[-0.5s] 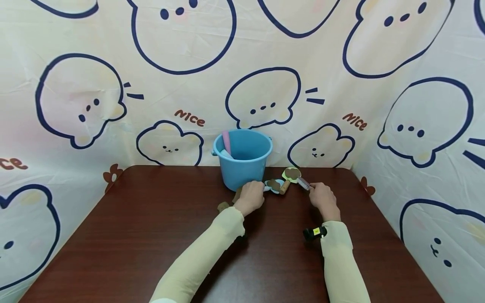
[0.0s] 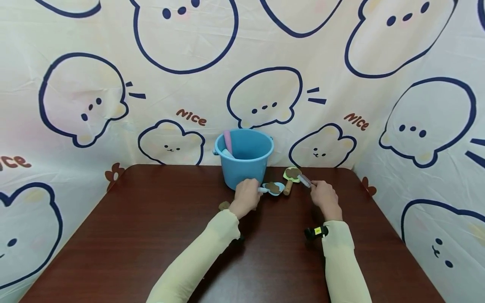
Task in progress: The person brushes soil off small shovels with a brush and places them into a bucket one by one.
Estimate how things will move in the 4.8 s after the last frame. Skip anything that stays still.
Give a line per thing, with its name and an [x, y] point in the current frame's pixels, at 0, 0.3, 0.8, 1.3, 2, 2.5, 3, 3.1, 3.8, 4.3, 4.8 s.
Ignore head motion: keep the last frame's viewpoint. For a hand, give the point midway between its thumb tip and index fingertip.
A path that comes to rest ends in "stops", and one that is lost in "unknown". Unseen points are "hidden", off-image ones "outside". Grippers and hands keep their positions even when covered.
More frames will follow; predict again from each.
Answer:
light blue toy shovel: [268, 189] [264, 188] [261, 186] [251, 186] [245, 184] [238, 183] [234, 181] [234, 183] stops
pink cleaning brush: [307, 182] [306, 178] [305, 173] [290, 172] [269, 175] [251, 179] [245, 179] [244, 181] [246, 183] stops
left hand: [255, 192] [253, 191] [248, 190] [238, 188] [232, 186] [229, 184] [225, 183] [225, 183] [225, 186] stops
right hand: [307, 183] [307, 180] [305, 174] [290, 172] [269, 176] [249, 182] [242, 187] [243, 188] [243, 190] [246, 189] [247, 189]

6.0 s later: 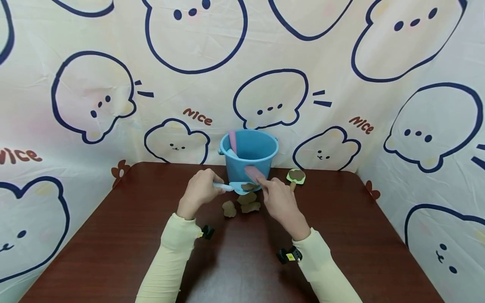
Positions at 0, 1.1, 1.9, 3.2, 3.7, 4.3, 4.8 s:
pink cleaning brush: [257, 176] [262, 181] [241, 182] [250, 183] [255, 183] [242, 184] [247, 183]
right hand: [253, 184] [259, 186] [238, 190] [246, 189] [251, 187] [237, 191] [243, 189]

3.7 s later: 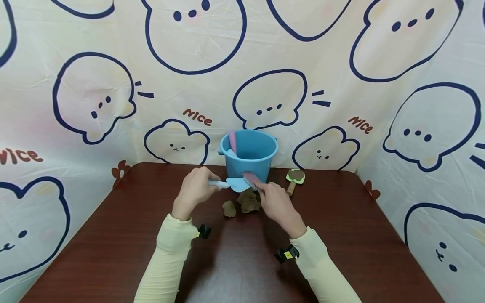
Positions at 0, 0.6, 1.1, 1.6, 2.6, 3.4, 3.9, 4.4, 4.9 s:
pink cleaning brush: [255, 183] [241, 184] [247, 183] [254, 182] [242, 184] [258, 183] [264, 184] [266, 184] [254, 196]
right hand: [251, 187] [237, 190] [243, 189] [250, 187] [239, 190] [253, 186] [260, 183] [265, 190] [255, 200]

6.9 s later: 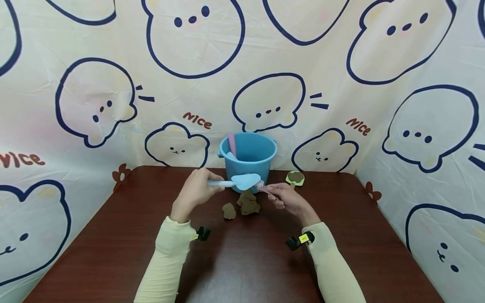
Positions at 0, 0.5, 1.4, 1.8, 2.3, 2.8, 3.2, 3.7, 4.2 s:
pink cleaning brush: [265, 189] [266, 188] [242, 196] [252, 194] [260, 192] [265, 187] [267, 185] [258, 193] [242, 195]
right hand: [259, 189] [262, 189] [247, 200] [250, 196] [255, 191] [260, 188] [263, 186] [254, 193] [246, 200]

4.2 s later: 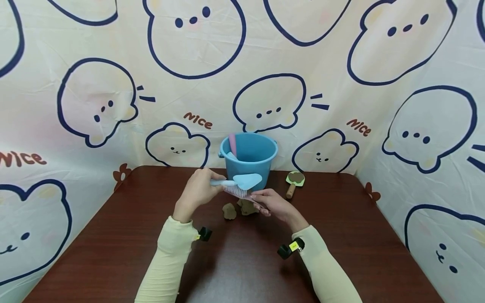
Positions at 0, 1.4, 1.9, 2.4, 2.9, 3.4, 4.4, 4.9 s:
light blue toy shovel: [237, 182] [235, 181] [234, 180] [233, 182] [231, 179] [230, 175] [231, 160] [233, 152]
pink cleaning brush: [242, 195] [266, 187] [268, 182] [279, 181] [292, 177] [294, 179] stops
left hand: [220, 184] [218, 183] [217, 183] [217, 183] [215, 183] [214, 179] [218, 164] [221, 155]
right hand: [247, 200] [261, 187] [267, 185] [280, 185] [291, 180] [296, 181] stops

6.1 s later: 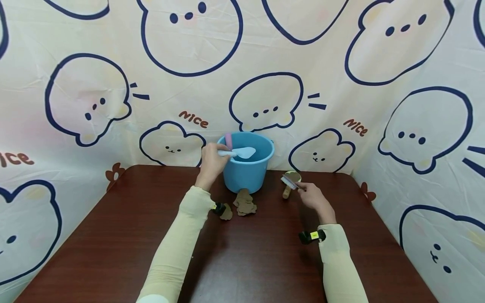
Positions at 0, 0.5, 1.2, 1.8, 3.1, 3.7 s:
pink cleaning brush: [292, 183] [290, 184] [290, 184] [292, 183] [308, 183] [309, 184]
left hand: [225, 151] [228, 151] [231, 152] [231, 148] [271, 192] [284, 200]
right hand: [293, 186] [292, 186] [292, 187] [293, 187] [308, 187] [309, 188]

